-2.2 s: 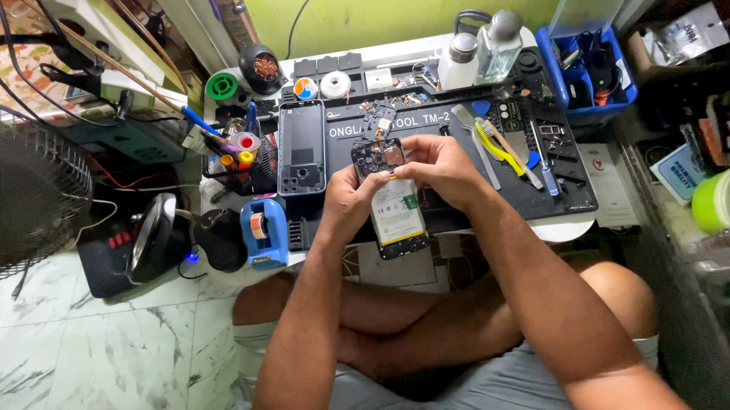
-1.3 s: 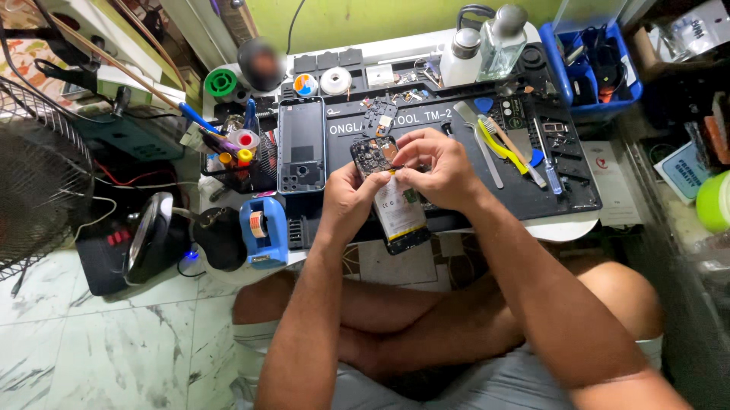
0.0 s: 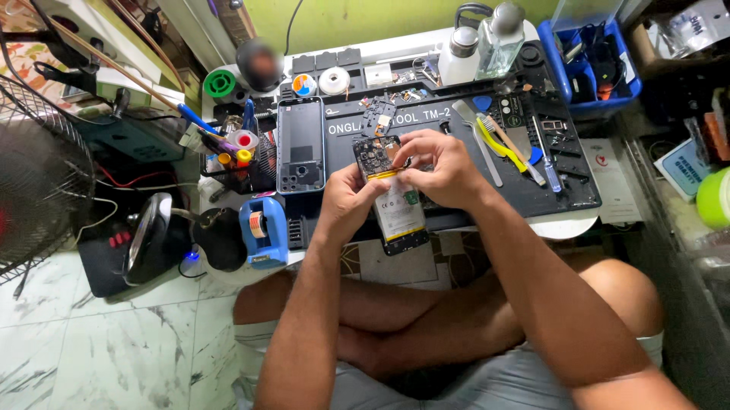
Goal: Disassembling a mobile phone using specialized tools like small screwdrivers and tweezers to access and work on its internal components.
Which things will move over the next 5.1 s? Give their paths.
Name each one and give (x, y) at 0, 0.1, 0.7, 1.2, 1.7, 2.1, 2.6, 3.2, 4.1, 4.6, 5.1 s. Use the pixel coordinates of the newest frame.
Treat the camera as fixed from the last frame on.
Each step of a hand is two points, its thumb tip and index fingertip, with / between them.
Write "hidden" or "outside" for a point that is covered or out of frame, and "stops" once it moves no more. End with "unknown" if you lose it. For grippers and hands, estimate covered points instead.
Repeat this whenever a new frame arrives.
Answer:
left hand: (391, 180)/(388, 179) (392, 181)/(388, 179) (391, 180)/(388, 180) (398, 183)/(394, 186) (397, 184)/(394, 186) (396, 184)/(391, 188) (403, 187)/(394, 190) (396, 189)/(387, 194) (398, 186)/(392, 189) stops
right hand: (401, 174)/(397, 159) (401, 173)/(397, 160) (397, 171)/(395, 162) (397, 174)/(398, 166) (400, 179)/(401, 171) (390, 186)/(387, 175) (389, 182)/(385, 171) (387, 179)/(388, 169) (393, 192)/(388, 171) (400, 194)/(395, 173) (400, 191)/(394, 162)

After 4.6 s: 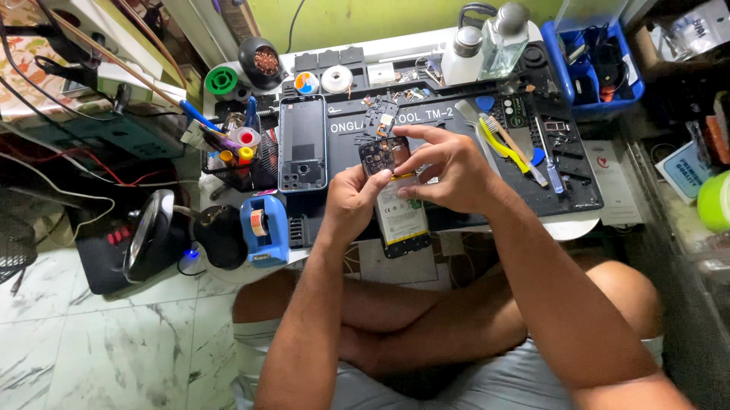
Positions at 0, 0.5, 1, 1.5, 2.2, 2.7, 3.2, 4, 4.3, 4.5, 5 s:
curved metal tweezers: (500, 139) (500, 139) (500, 139) (500, 139) (483, 127) (482, 137) (437, 144) (431, 147) (430, 149) stops
left hand: (394, 170)/(393, 189) (393, 170)/(392, 186) (392, 169)/(391, 184) (389, 171)/(390, 183) (384, 171)/(388, 181) (382, 171)/(385, 169) (386, 172)/(386, 148) stops
right hand: (403, 193)/(398, 173) (404, 190)/(398, 161) (402, 188)/(406, 140) (415, 161)/(412, 131) (488, 136)/(486, 128) (466, 130)/(465, 119) (428, 146)/(422, 136) (426, 148)/(420, 144) (425, 150)/(421, 147) stops

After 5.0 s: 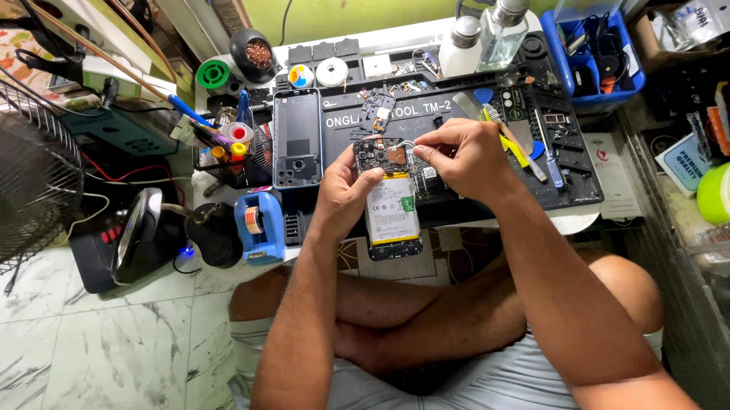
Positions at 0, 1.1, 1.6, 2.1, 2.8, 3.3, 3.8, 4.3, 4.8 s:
curved metal tweezers: (424, 146) (425, 151) (423, 149) (424, 148) (432, 151) (432, 149) (445, 146) (437, 148) (433, 149)
right hand: (418, 146)/(414, 143) (406, 156)/(404, 147) (406, 151)/(408, 146) (419, 153)/(415, 142) (416, 164)/(405, 145) (415, 158)/(420, 155) (434, 160)/(432, 147) (416, 160)/(409, 140) (416, 155)/(410, 139)

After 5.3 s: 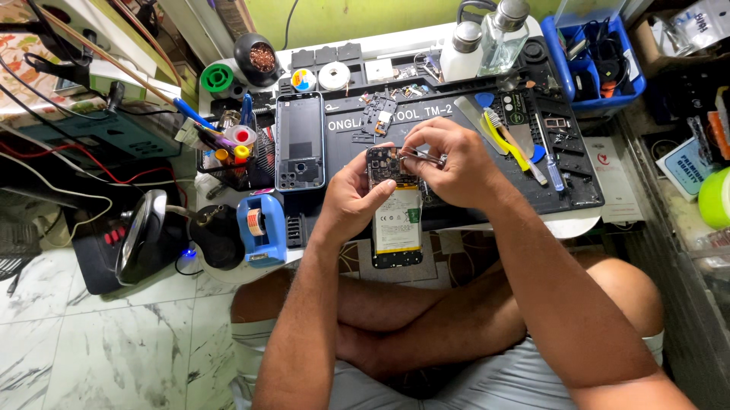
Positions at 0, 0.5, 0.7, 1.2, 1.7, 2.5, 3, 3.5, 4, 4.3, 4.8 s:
opened phone body with white battery: (396, 208) (396, 209) (397, 209) (398, 208) (399, 207) (398, 179) (421, 165) (415, 184) stops
black phone motherboard with copper shield: (391, 165) (391, 167) (393, 166) (394, 165) (393, 153) (358, 147) (358, 152) (335, 159) (362, 156) (373, 157) (372, 160)
curved metal tweezers: (423, 156) (420, 152) (421, 153) (424, 152) (433, 142) hidden hidden hidden hidden (441, 126) (444, 133)
left hand: (393, 181)/(392, 145) (395, 185)/(393, 146) (395, 187)/(392, 146) (392, 186)/(387, 145) (392, 181)/(383, 140) (360, 157)/(366, 158) (358, 163)/(363, 179) (335, 165)/(344, 188) (366, 160)/(370, 178) (380, 158)/(385, 168) (380, 170)/(375, 158)
right hand: (408, 158)/(406, 152) (403, 158)/(403, 155) (406, 157)/(406, 154) (408, 154)/(408, 154) (410, 150)/(410, 138) (377, 206)/(420, 159) (437, 200)/(431, 142) (438, 214)/(418, 159) (414, 212)/(404, 157) (447, 146)/(437, 133) (460, 145)/(443, 135)

